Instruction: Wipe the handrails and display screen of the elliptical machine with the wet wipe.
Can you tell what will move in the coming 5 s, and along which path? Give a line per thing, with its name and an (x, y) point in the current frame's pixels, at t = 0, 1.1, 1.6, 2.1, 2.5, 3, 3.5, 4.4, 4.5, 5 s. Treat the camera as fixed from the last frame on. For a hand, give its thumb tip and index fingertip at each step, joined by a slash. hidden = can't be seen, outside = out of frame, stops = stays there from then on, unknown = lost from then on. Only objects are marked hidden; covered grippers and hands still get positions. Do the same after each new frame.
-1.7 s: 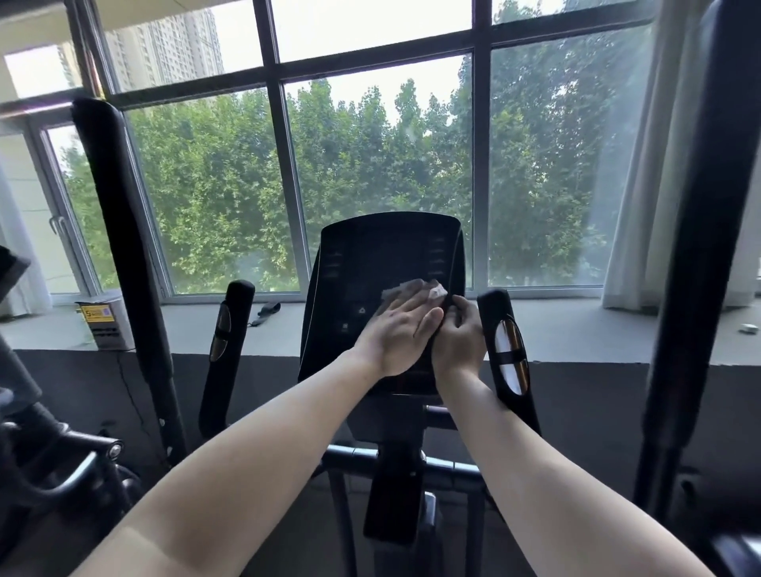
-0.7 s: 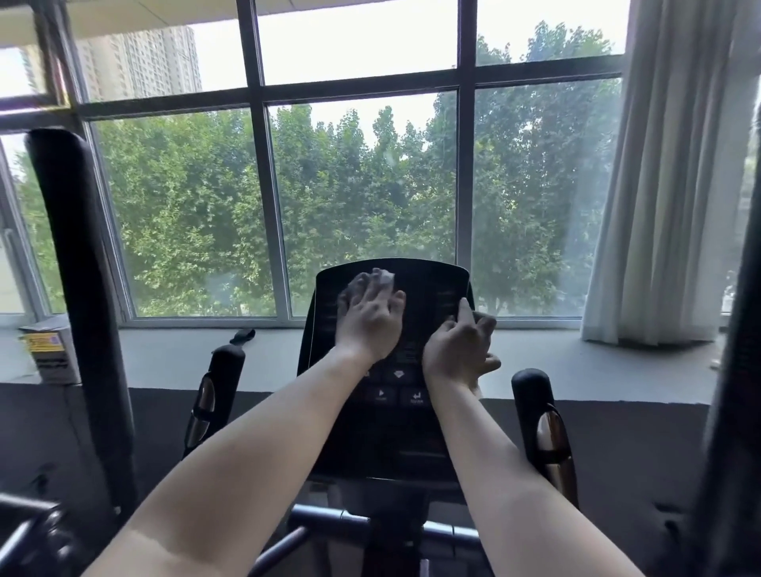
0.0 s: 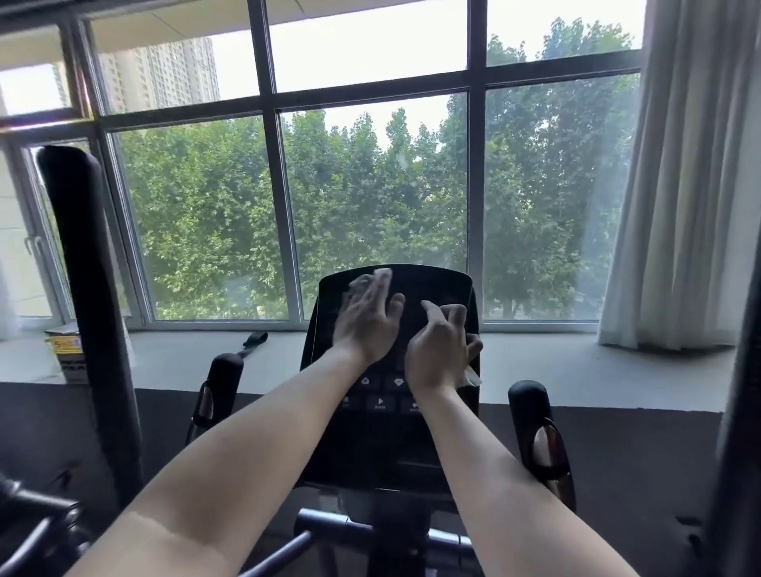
white wet wipe: (370, 283) (454, 299) (440, 312) (410, 320) (330, 305) (326, 314) (392, 347) (316, 367) (343, 367) (430, 355)
white wet wipe: (472, 377) hidden hidden (483, 412) (475, 397) (475, 400) hidden hidden hidden hidden
left hand: (399, 294)/(386, 268) (480, 331)/(486, 317) (463, 338)/(470, 313) (430, 345)/(431, 314) (366, 315)/(343, 294) (360, 324)/(336, 303) (419, 365)/(410, 338) (357, 373)/(323, 352) (379, 375)/(352, 348) (453, 372)/(447, 346)
right hand: (431, 330)/(428, 299) (484, 349)/(484, 320) unknown

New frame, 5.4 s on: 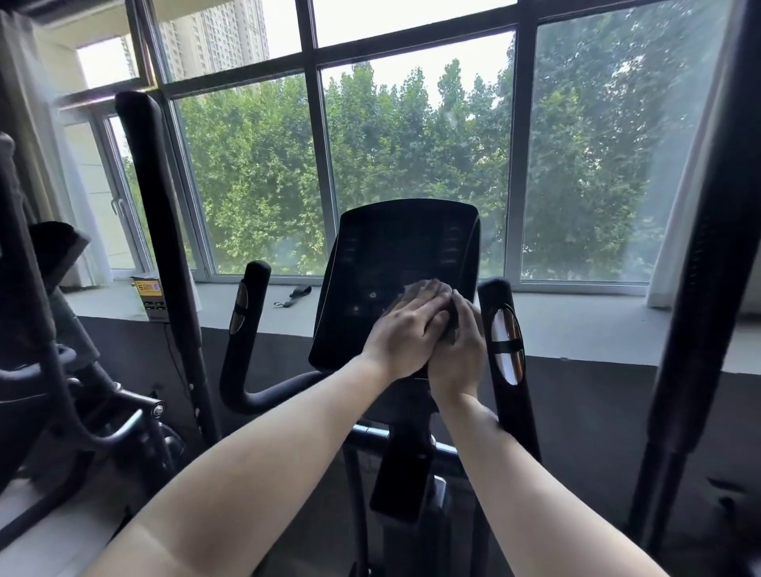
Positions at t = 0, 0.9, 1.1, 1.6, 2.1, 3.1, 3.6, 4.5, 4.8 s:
white wet wipe: (422, 292) (436, 307) (429, 331) (474, 370) (508, 421) (497, 481) (534, 523) (540, 489) (640, 542)
white wet wipe: hidden hidden hidden hidden hidden (596, 571) outside (583, 572) outside
left hand: (441, 311)/(444, 287) (448, 335)/(453, 298) (437, 358)/(446, 328) (469, 369)/(473, 356) (503, 431)/(517, 452) (508, 475)/(505, 469) (529, 511)/(517, 502) (535, 488)/(510, 490) (636, 553)/(651, 573)
right hand: (449, 325)/(456, 298) (462, 342)/(463, 309) (453, 362)/(448, 325) (513, 417)/(513, 381) (544, 430)/(516, 428) (547, 458)/(518, 463) (537, 516)/(551, 512) (545, 477)/(534, 467) (654, 569)/(647, 566)

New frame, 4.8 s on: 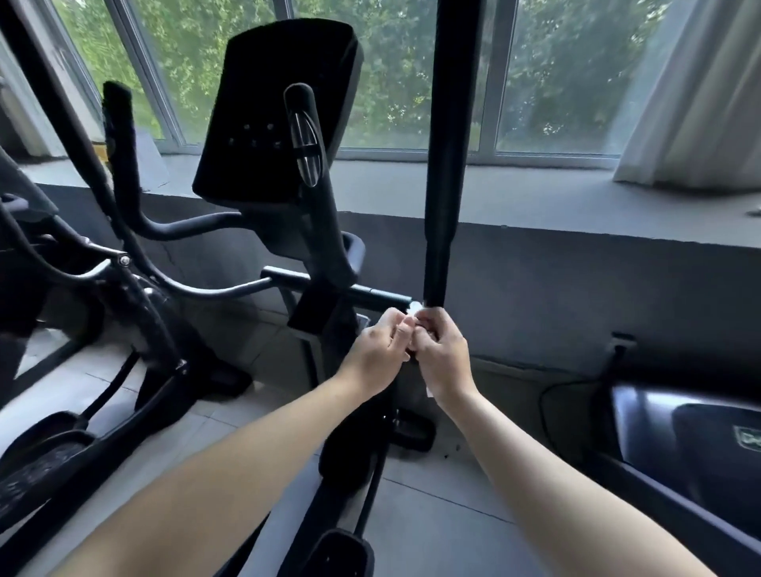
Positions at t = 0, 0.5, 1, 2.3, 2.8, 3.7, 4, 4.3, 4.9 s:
white wet wipe: (414, 312) (489, 295) (485, 255) (376, 221) (357, 226) (349, 253) (345, 241) (342, 230) (336, 232)
white wet wipe: (429, 391) (511, 352) (507, 301) hidden hidden (359, 240) (368, 231) (360, 238) hidden
left hand: (408, 318)/(416, 330) (493, 307)/(478, 286) (482, 250)/(481, 253) (367, 225)/(362, 213) (375, 238)/(361, 227) (365, 261)/(355, 256) (364, 260)/(344, 259) (369, 263)/(350, 253) (363, 248)/(343, 252)
right hand: (419, 328)/(413, 326) (506, 299)/(499, 295) (506, 252)/(494, 257) (376, 223)/(371, 217) (355, 226)/(344, 229) (359, 259)/(347, 271) (358, 238)/(351, 248) (368, 245)/(350, 262) (375, 222)/(359, 242)

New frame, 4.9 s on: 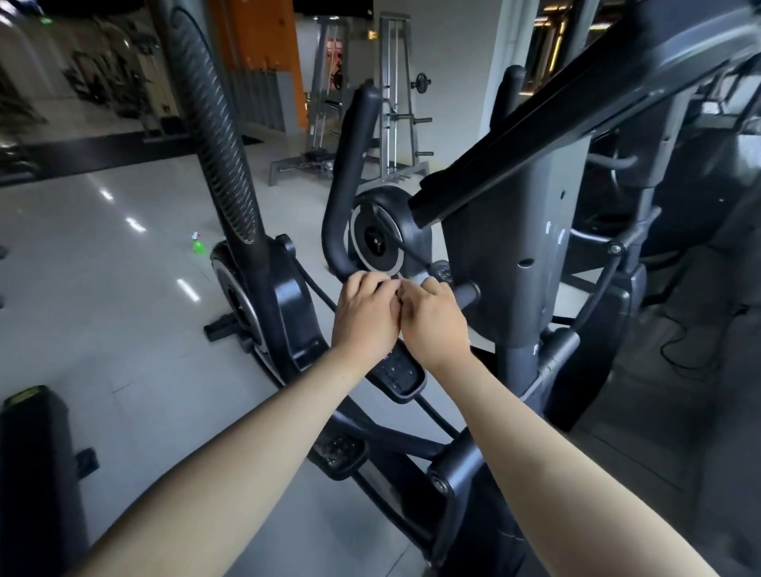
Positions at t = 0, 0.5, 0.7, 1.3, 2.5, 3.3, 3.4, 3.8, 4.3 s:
white wet wipe: (436, 281) (455, 289) (440, 299) (433, 296) (398, 290) (339, 279) (344, 282) (372, 289) (442, 302)
left hand: (391, 296)/(400, 286) (435, 319)/(434, 278) (431, 319)/(435, 290) (421, 303)/(427, 301) (379, 315)/(402, 277) (340, 290)/(337, 283) (343, 297)/(342, 295) (376, 290)/(364, 311) (448, 301)/(434, 323)
right hand: (408, 294)/(405, 296) (474, 307)/(463, 285) (443, 323)/(442, 283) (439, 313)/(432, 296) (396, 298)/(387, 311) (401, 284)/(403, 291) (401, 285)/(402, 292) (411, 287)/(407, 297) (461, 308)/(440, 303)

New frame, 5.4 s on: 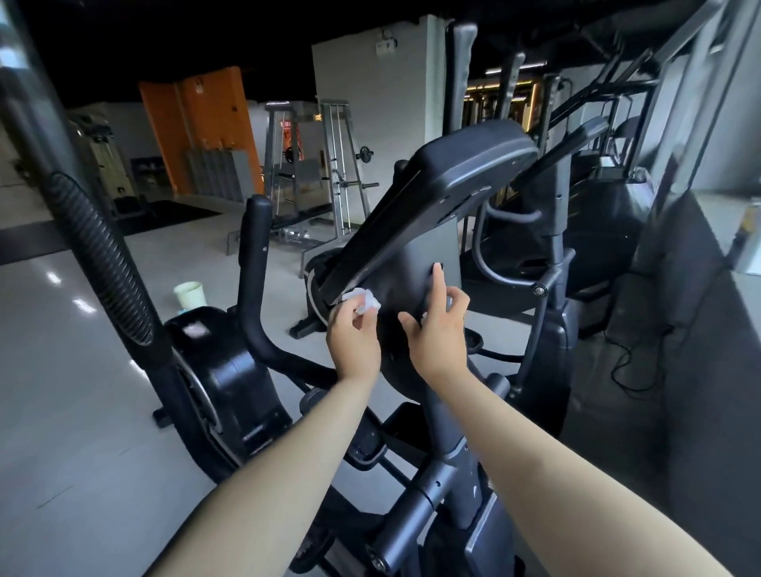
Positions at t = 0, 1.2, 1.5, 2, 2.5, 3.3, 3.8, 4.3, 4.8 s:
white wet wipe: (361, 300) (377, 301) (381, 301) (393, 330) (397, 346) (395, 335) (393, 328) (396, 311) (397, 315)
white wet wipe: hidden hidden hidden (448, 327) (454, 343) (427, 305) (427, 254) (422, 251) (423, 259)
left hand: (368, 306)/(375, 305) (375, 296)/(366, 308) (401, 309)/(379, 288) (418, 349)/(396, 318) (412, 364)/(415, 366) (439, 358)/(431, 343) (371, 317)/(391, 315) (389, 315)/(388, 277) (387, 327)/(386, 277)
right hand: (407, 315)/(441, 268) (412, 307)/(431, 264) (415, 309)/(432, 266) (436, 331)/(435, 287) (457, 351)/(443, 324) (430, 310)/(427, 308) (432, 257)/(441, 244) (422, 257)/(420, 248) (430, 253)/(428, 254)

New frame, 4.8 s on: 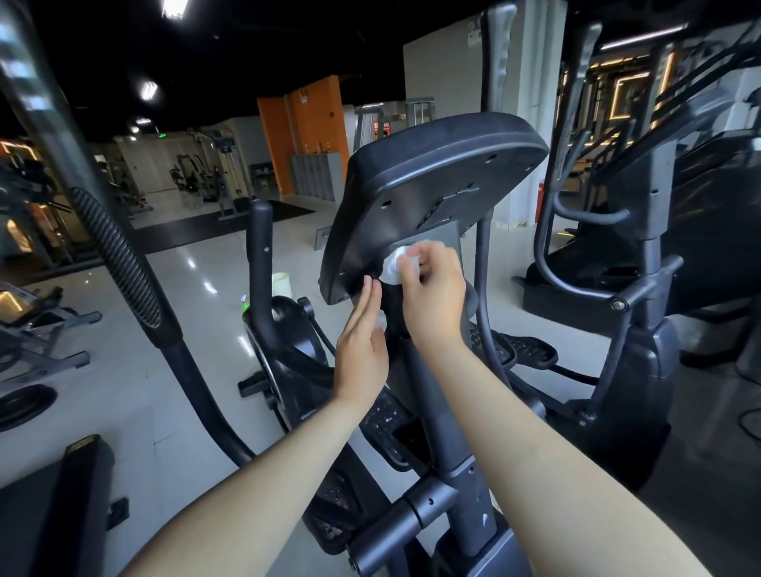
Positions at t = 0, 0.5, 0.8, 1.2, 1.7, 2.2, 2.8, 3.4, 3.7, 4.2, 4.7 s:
white wet wipe: (400, 265) (417, 292) (423, 329) (418, 308) (437, 253) (456, 249) (455, 233) (445, 243) (444, 246) (457, 245) (458, 284)
left hand: (371, 332)/(371, 281) (377, 336)/(372, 282) (374, 336)/(372, 281) (377, 342)/(374, 281) (387, 311)/(397, 253) (391, 310)/(403, 254) (380, 321)/(401, 261) (370, 324)/(389, 273) (374, 316)/(393, 270) (389, 320)/(418, 274) (387, 317)/(417, 273)
right hand: (408, 259)/(405, 260) (423, 294)/(415, 297) (428, 333)/(422, 333) (430, 310)/(420, 309) (442, 267)/(435, 248) (458, 271)/(448, 247) (449, 264)/(444, 235) (439, 273)/(440, 240) (438, 276)/(430, 257) (466, 249)/(456, 249) (463, 279)/(461, 287)

